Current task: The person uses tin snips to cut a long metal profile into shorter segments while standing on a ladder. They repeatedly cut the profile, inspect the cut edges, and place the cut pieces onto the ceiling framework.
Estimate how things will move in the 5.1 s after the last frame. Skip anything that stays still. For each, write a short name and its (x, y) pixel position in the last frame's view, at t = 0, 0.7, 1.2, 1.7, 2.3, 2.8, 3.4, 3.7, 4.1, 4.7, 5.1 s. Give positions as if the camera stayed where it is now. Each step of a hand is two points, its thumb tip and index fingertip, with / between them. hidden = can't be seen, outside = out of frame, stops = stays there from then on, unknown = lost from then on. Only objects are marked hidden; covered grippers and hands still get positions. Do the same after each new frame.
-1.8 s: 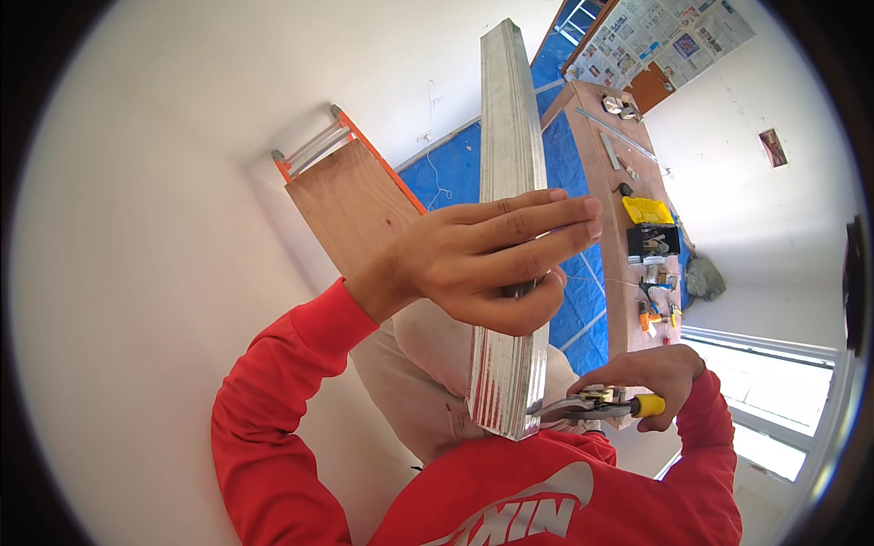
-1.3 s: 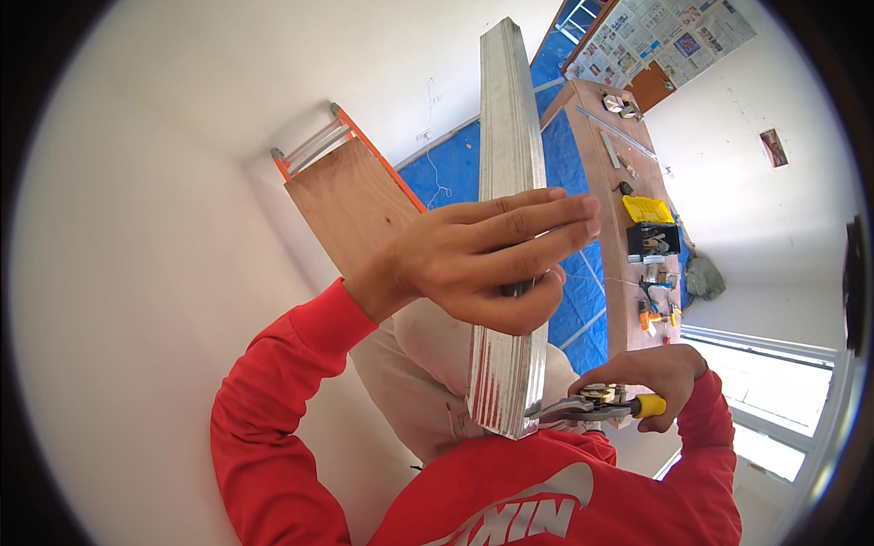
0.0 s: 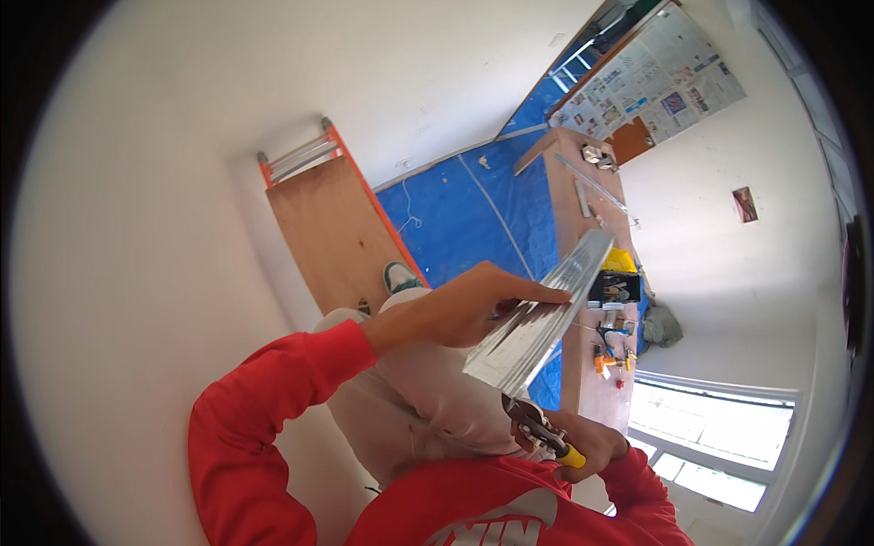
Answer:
silver metal profile: (549, 311) (549, 278) (544, 262) (542, 257) (545, 256) (544, 257) (541, 256) stops
yellow-handled tin snips: (544, 431) (533, 412) (523, 416) (517, 412) stops
left hand: (517, 311)/(572, 296) (539, 273)/(545, 249) (547, 299)/(544, 243) (549, 292)/(549, 237) (544, 290)/(543, 231) (545, 288)/(543, 231) (542, 290)/(542, 237) (543, 289)/(541, 237) (542, 286)/(542, 236) (539, 286)/(545, 240) (541, 283)/(540, 234)
right hand: (551, 475)/(509, 422) (540, 456)/(523, 399) (532, 464)/(502, 408) (526, 465)/(493, 404) (530, 462)/(498, 398) (528, 463)/(495, 399) (530, 464)/(495, 399) stops

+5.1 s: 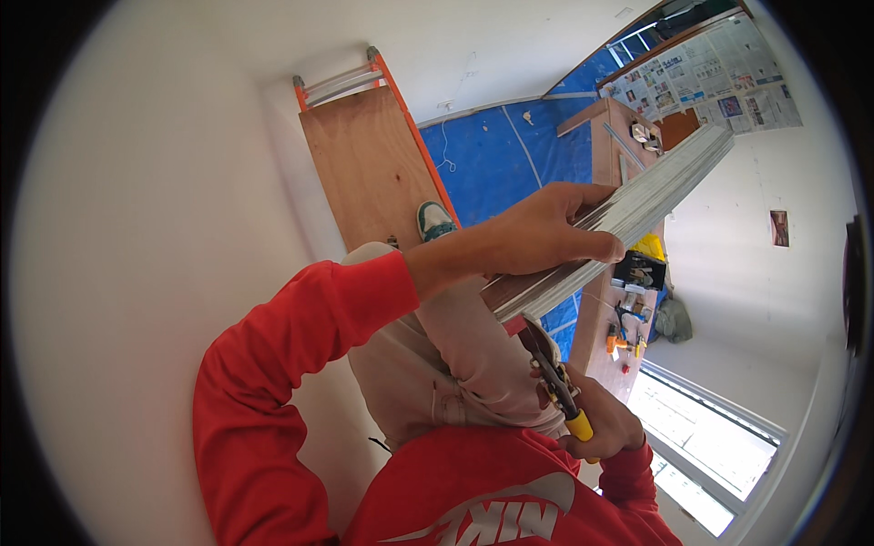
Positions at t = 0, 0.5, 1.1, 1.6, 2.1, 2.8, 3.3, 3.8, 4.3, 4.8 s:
silver metal profile: (617, 218) (616, 215) (608, 210) (609, 247) (614, 264) (611, 246) (631, 158) (465, 48) (456, 44) (446, 39)
yellow-handled tin snips: (559, 384) (558, 382) (558, 379) (546, 392) (540, 399) (543, 387) (560, 375) (551, 349) stops
left hand: (623, 256)/(617, 201) (620, 251)/(616, 197) (609, 242)/(607, 202) (613, 274)/(607, 225) (609, 292)/(614, 249) (605, 278)/(609, 220) (623, 211)/(628, 101) (556, 67)/(446, 13) (562, 69)/(442, 7) (557, 78)/(403, 7)
right hand: (562, 442)/(538, 368) (564, 440)/(541, 366) (561, 436)/(544, 366) (545, 448)/(527, 384) (530, 447)/(520, 396) (532, 439)/(529, 404) (549, 436)/(552, 373) (522, 411)/(543, 334) stops

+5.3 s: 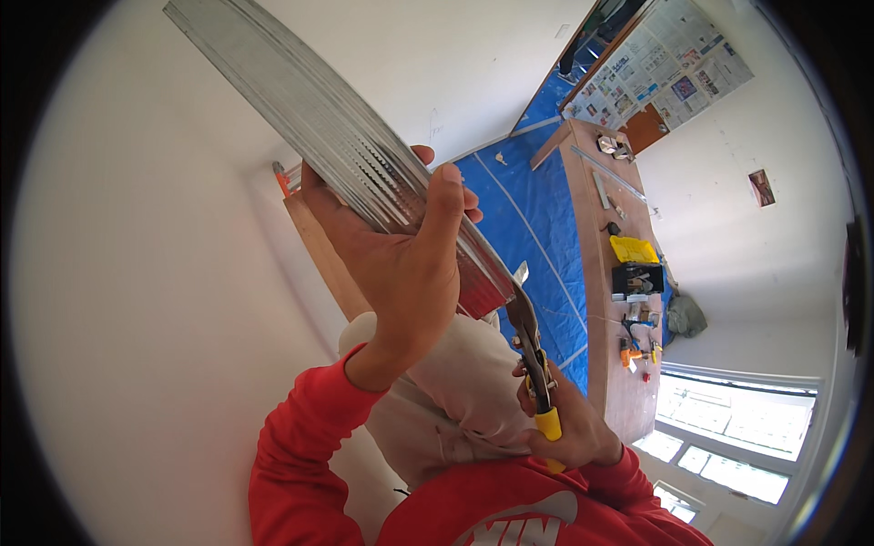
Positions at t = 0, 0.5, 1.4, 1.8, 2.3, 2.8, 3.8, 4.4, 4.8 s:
silver metal profile: (366, 161) (376, 170) (392, 121) (491, 164) (529, 188) (529, 199) (535, 240) (341, 114) (417, 125)
yellow-handled tin snips: (537, 374) (527, 376) (528, 397) (544, 396) (549, 390) (556, 390) (545, 387) (528, 359) (574, 266)
left hand: (450, 168)/(337, 135) (452, 173)/(357, 138) (445, 145)/(407, 98) (518, 237)/(507, 140) (534, 278)/(539, 172) (535, 287)/(543, 179) (541, 303)/(554, 216) (372, 134)/(332, 110) (416, 258)/(393, 175)
right hand: (530, 436)/(518, 374) (506, 430)/(508, 389) (525, 455)/(518, 394) (558, 445)/(531, 374) (574, 441)/(533, 373) (584, 438)/(538, 374) (564, 426)/(535, 390) (540, 424)/(518, 358) (534, 360)/(537, 253)

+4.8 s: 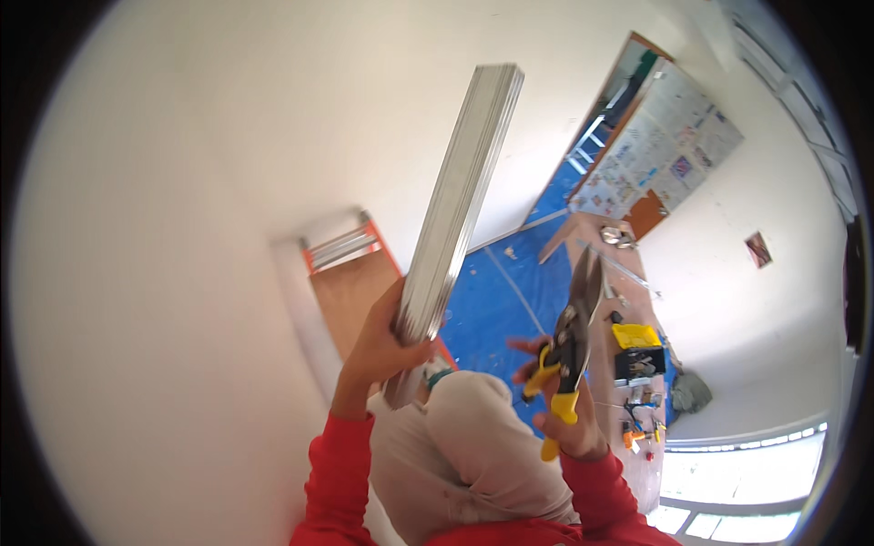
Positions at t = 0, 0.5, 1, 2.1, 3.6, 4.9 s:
silver metal profile: (448, 232) (497, 281) (463, 277) (475, 336) stops
yellow-handled tin snips: (567, 348) (615, 283) (584, 313) (584, 386) stops
left hand: (442, 340)/(425, 271) (446, 383)/(448, 299) (452, 317)/(467, 236) (502, 365)/(485, 300) (499, 365)/(483, 305) (501, 361)/(483, 308)
right hand: (534, 422)/(538, 338) (558, 374)/(559, 271) (541, 397)/(537, 307) (562, 435)/(579, 366) (563, 436)/(577, 366) (564, 439)/(568, 368)

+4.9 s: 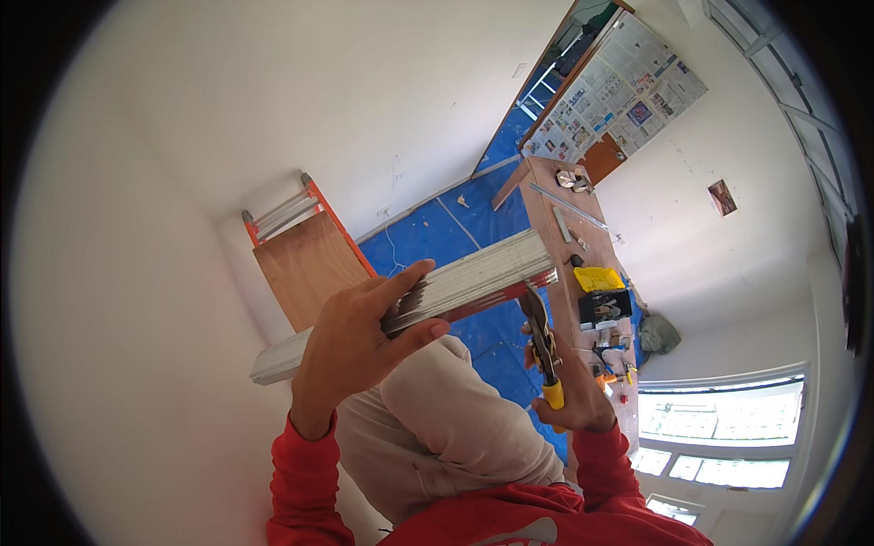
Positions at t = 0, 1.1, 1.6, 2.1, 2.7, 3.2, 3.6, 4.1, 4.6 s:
silver metal profile: (410, 303) (403, 308) (395, 314) (382, 269) (401, 231) (425, 242) (423, 241) (449, 225) (427, 226)
yellow-handled tin snips: (545, 348) (536, 357) (527, 357) (553, 373) (596, 386) (583, 406) (567, 414) (557, 405) (558, 397)
left hand: (447, 328)/(423, 268) (445, 331)/(421, 276) (444, 326)/(425, 291) (432, 299)/(418, 239) (440, 309)/(466, 242) (433, 312)/(475, 261) (426, 317)/(469, 273) (469, 302)/(495, 285) (435, 233)/(458, 226)
right hand: (532, 405)/(529, 326) (517, 407)/(519, 360) (505, 407)/(506, 376) (560, 444)/(521, 401) (615, 432)/(591, 371) (604, 449)/(568, 410) (587, 453)/(564, 422) (587, 450)/(572, 420) (574, 453)/(550, 400)

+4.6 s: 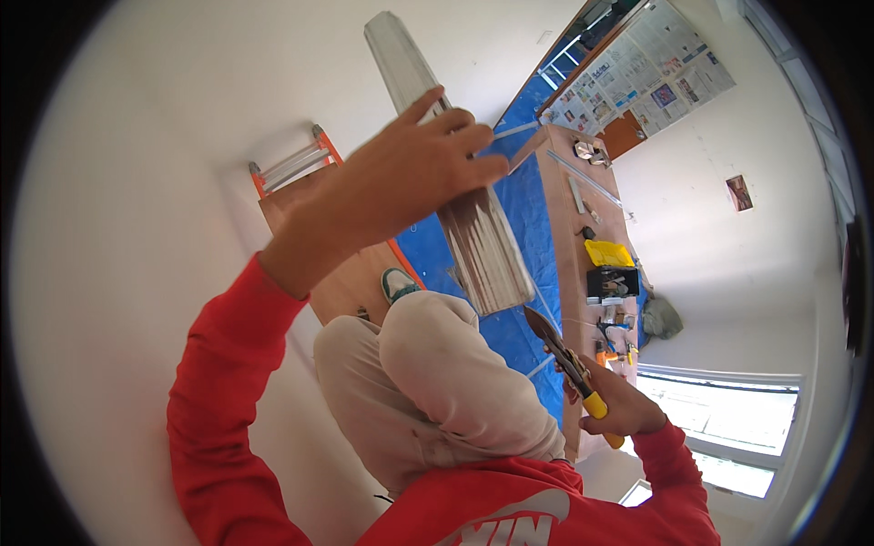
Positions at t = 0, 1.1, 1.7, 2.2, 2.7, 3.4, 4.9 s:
silver metal profile: (451, 171) (545, 231) (543, 247) (535, 275) (539, 254) (525, 227) (424, 169)
yellow-handled tin snips: (571, 369) (575, 396) (559, 407) (553, 418) (547, 405) (575, 386) (555, 362)
left hand: (458, 179)/(485, 172) (543, 259)/(535, 263) (538, 276)/(535, 282) (529, 298)/(534, 304) (532, 281)/(535, 286) (514, 264)/(524, 265) (463, 202)/(489, 193)
right hand: (582, 430)/(562, 370) (597, 441)/(552, 377) (574, 452)/(537, 401) (567, 467)/(545, 441) (559, 450)/(536, 424) (605, 432)/(592, 396) (543, 423)/(542, 360)

